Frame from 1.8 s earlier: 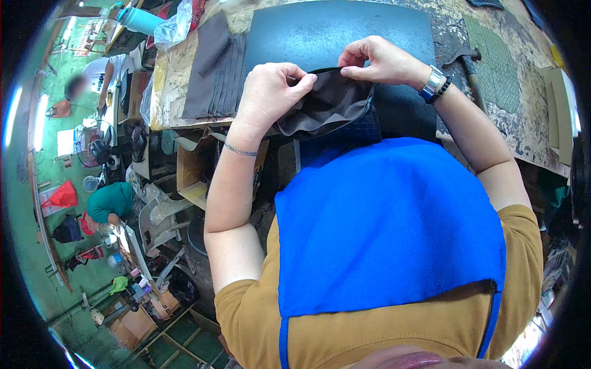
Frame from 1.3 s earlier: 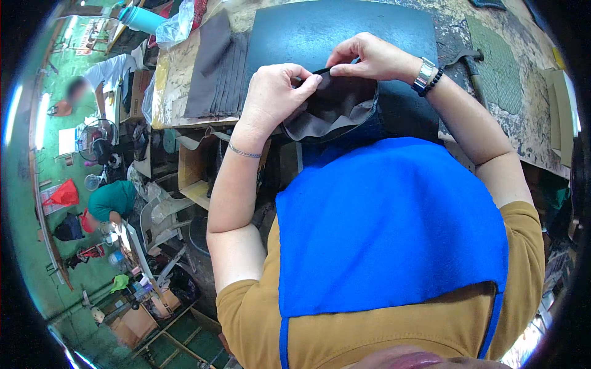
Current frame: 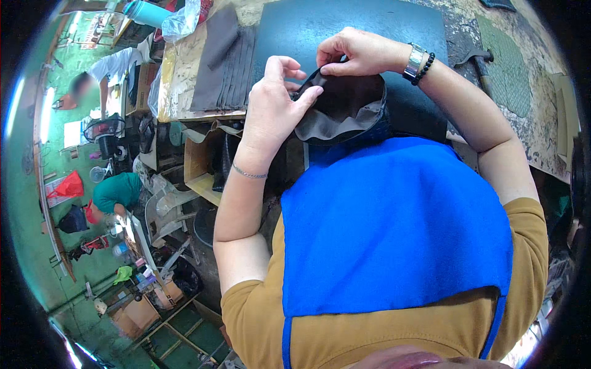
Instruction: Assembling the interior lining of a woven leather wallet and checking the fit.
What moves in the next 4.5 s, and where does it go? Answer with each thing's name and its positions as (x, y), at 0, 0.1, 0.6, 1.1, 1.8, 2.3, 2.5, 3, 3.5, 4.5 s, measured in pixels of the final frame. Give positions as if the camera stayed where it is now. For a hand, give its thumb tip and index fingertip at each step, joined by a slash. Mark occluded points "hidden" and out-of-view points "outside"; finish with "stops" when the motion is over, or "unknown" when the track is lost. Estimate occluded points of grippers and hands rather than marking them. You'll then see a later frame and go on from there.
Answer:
black woven leather zip wallet with brown lining: (342, 109) (341, 110) (341, 108) (341, 108) (341, 107) (343, 101) (344, 100) (344, 101) (344, 101) (342, 80)
left hand: (320, 85)/(301, 71) (316, 93)/(299, 80) (310, 102)/(305, 98) (310, 84)/(311, 82) (305, 70)/(307, 73) (311, 86)/(305, 81) (312, 84)/(305, 83) (309, 85)/(298, 86) (309, 77)/(291, 57) (312, 63)/(310, 56)
right hand: (325, 72)/(326, 68) (323, 74)/(325, 69) (326, 78)/(327, 75) (330, 83)/(323, 71) (332, 84)/(334, 75) (328, 65)/(325, 56) (331, 62)/(327, 58) (326, 62)/(327, 58) (317, 70)/(317, 64) (335, 50)/(330, 35)

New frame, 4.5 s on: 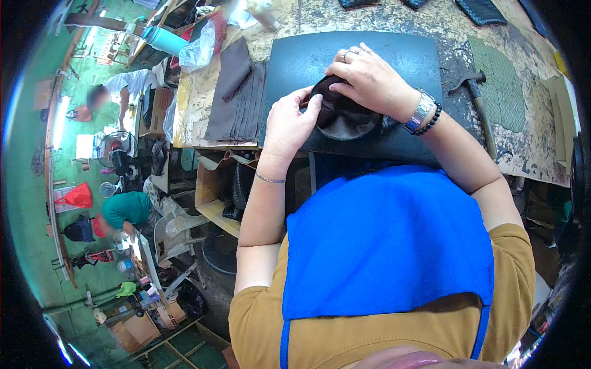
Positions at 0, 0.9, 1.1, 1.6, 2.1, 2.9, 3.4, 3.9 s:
black woven leather zip wallet with brown lining: (344, 113) (341, 115) (342, 118) (349, 129) (353, 128) (354, 123) (351, 130) (336, 111)
left hand: (317, 97)/(315, 90) (314, 99)/(325, 93) (316, 104)/(327, 96) (322, 106)/(332, 103) (325, 103)/(329, 86) (328, 105)/(329, 80) (329, 98)/(323, 80) (309, 89)/(304, 68)
right hand: (337, 85)/(332, 71) (337, 88)/(341, 86) (336, 88)/(339, 87) (339, 96)/(343, 94) (357, 99)/(359, 94) (355, 92)/(359, 88) (337, 89)/(341, 83) (336, 89)/(342, 81)

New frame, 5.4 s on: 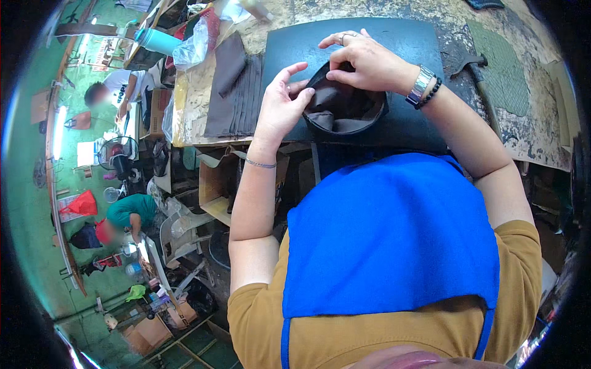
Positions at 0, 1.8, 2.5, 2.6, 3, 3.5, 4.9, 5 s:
black woven leather zip wallet with brown lining: (344, 105) (351, 99) (357, 104) (361, 98) (362, 96) (357, 94) (355, 98) (358, 100)
left hand: (313, 91)/(305, 66) (328, 77)/(326, 54) (332, 70)/(342, 60) (333, 73)/(344, 65) (331, 73)/(342, 66) (334, 71)/(330, 52) (344, 64)/(340, 47) (346, 65)/(343, 48)
right hand: (332, 75)/(338, 70) (346, 62)/(351, 57) (369, 65)/(363, 48) (369, 60)/(362, 45) (366, 66)/(369, 59) (358, 60)/(368, 56) stops

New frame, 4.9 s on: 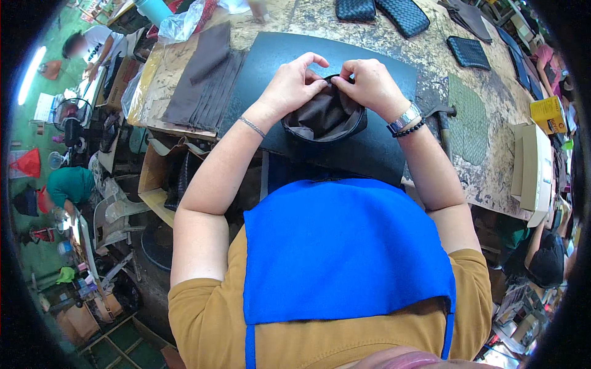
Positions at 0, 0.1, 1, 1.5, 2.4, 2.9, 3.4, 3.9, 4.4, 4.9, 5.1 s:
black woven leather zip wallet with brown lining: (324, 118) (327, 120) (339, 131) (339, 134) (337, 133) (330, 119) (308, 105) (307, 86) (295, 93) (319, 81) (318, 79)
left hand: (324, 84)/(326, 67) (326, 85)/(328, 68) (332, 87)/(339, 76) (336, 91)/(340, 77) (334, 81)/(328, 79) (316, 77)/(321, 64) (280, 53)/(276, 42) (253, 78)/(283, 70) (274, 83)/(298, 77) (303, 104)/(291, 100) (312, 106)/(305, 86)
right hand: (337, 80)/(347, 80) (338, 83)/(348, 81) (354, 99)/(359, 90) (352, 96)/(352, 92) (342, 86)/(344, 76) (336, 82)/(343, 72) (324, 161)/(335, 145) (302, 155)/(293, 135) (305, 159)/(292, 138) (341, 87)/(340, 69) (341, 93)/(343, 80)

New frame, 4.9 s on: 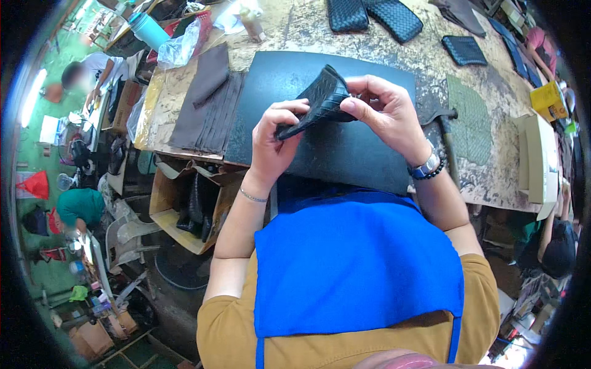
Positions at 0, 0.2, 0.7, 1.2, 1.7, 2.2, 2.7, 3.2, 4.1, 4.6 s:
black woven leather zip wallet with brown lining: (319, 100) (318, 98) (312, 95) (315, 96) (329, 112) (302, 144) (298, 181) (267, 227) (285, 256) (153, 214)
left hand: (306, 123)/(294, 121) (314, 125)/(306, 106) (323, 133)/(320, 106) (324, 130)/(326, 113) (301, 118)/(294, 103) (244, 139)/(253, 136) (247, 160)/(260, 158) (247, 192)/(259, 167) (276, 248)/(268, 240) (141, 211)/(137, 209)
right hand: (340, 105)/(338, 86) (341, 110)/(342, 97) (341, 121)/(338, 110) (341, 127)/(343, 122) (346, 102)/(352, 100) (346, 142)/(343, 119) (329, 177)/(321, 140) (273, 212)/(274, 202) (288, 241)/(281, 234) (375, 178)/(371, 161)

